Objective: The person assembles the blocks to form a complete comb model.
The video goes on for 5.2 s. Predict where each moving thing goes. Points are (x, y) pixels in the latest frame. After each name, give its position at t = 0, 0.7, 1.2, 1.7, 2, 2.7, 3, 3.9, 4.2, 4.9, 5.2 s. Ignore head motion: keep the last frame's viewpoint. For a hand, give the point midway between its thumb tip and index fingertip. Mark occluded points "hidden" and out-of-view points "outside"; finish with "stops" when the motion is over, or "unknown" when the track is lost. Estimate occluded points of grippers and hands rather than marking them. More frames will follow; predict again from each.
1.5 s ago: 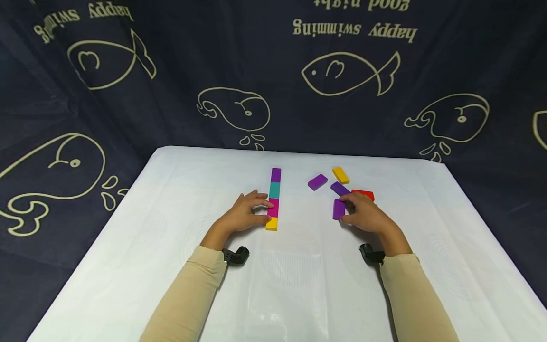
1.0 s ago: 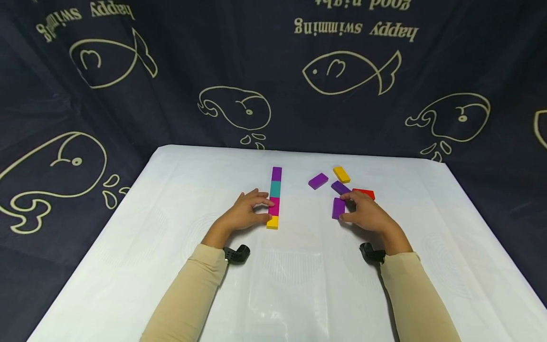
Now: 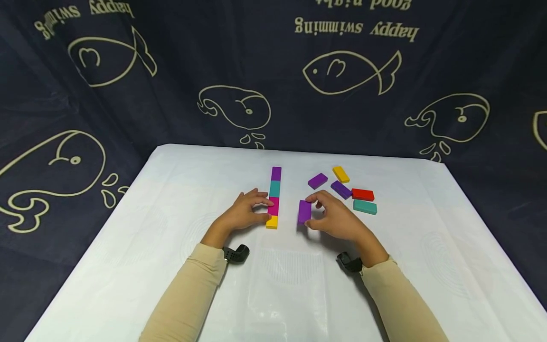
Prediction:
purple block: (304, 212) (279, 225) (274, 233) (273, 240) stops
right hand: (306, 214) (281, 227) (275, 235) (273, 242) (272, 243) (271, 242) (271, 241) (326, 205) (363, 200) (372, 210) (368, 214)

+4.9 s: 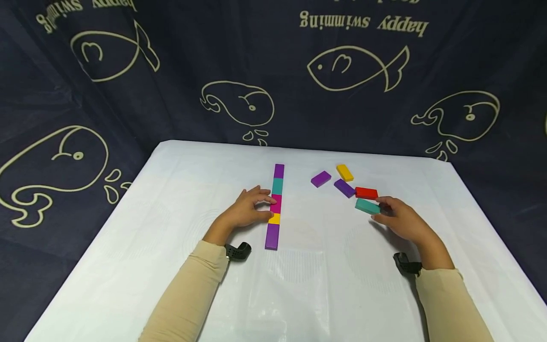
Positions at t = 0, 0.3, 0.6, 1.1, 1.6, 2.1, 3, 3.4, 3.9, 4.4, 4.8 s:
teal block: (368, 207) (365, 210) (360, 211) (360, 211) (359, 212) (360, 214) (358, 214) (343, 209) (317, 209) (298, 219) (287, 230)
right hand: (376, 210) (372, 213) (367, 216) (364, 211) (362, 213) (364, 215) (362, 215) (346, 210) (320, 211) (301, 221) (289, 232)

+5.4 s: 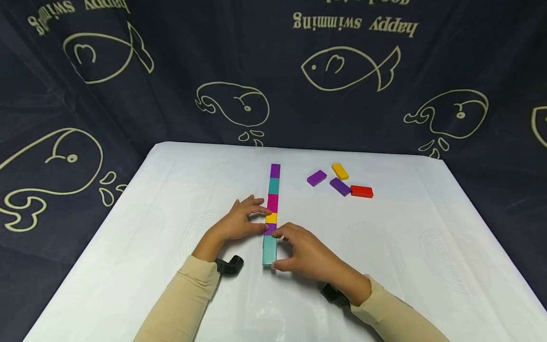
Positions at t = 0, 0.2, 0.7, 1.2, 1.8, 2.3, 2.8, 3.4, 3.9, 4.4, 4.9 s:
teal block: (269, 250) (270, 258) (271, 264) (268, 262) stops
right hand: (272, 254) (272, 259) (273, 267) (271, 266) (269, 266) (269, 266) (273, 256) (269, 266) (270, 266) (270, 264) (290, 234)

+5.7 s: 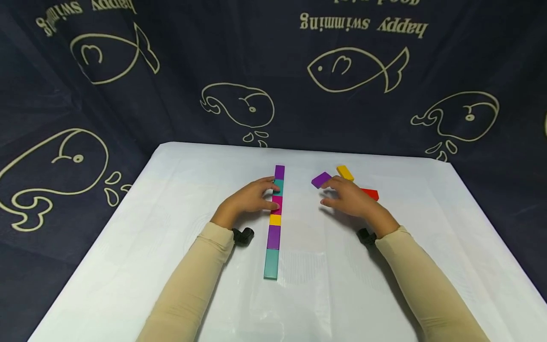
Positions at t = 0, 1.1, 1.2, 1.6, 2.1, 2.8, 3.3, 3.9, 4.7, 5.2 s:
purple block: (321, 180) (321, 180) (321, 180) (320, 180) (316, 179) (300, 173) (296, 173) stops
right hand: (323, 197) (325, 178) (325, 178) (324, 180) (321, 179) (305, 173) (299, 173) stops

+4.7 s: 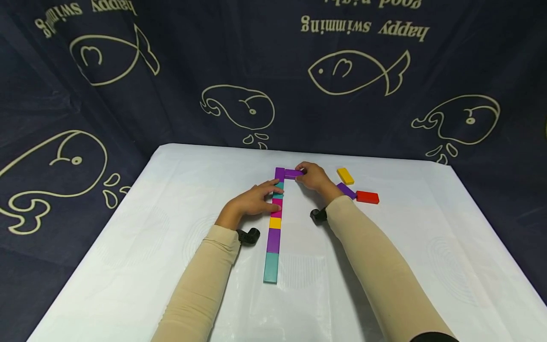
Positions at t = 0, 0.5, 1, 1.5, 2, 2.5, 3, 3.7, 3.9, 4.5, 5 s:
dark purple block: (346, 191) (346, 191) (346, 191) (346, 191) (346, 191) (345, 191) (344, 191) (343, 191) (343, 191) (337, 187) (326, 186)
right hand: (297, 174) (297, 174) (305, 172) (338, 173) (351, 186) (349, 190) (347, 193) (348, 192) (349, 191) (343, 187) (331, 185)

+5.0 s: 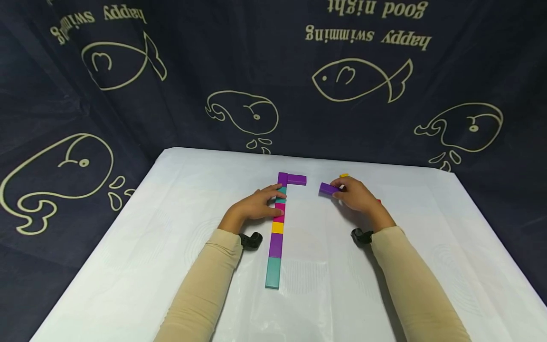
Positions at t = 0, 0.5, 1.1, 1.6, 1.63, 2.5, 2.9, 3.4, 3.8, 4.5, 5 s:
dark purple block: (329, 191) (314, 187) (300, 187) (295, 191) stops
right hand: (334, 190) (319, 187) (304, 186) (298, 190) (298, 190) (299, 189) (298, 189) (301, 188) (327, 185) (375, 197) (374, 202)

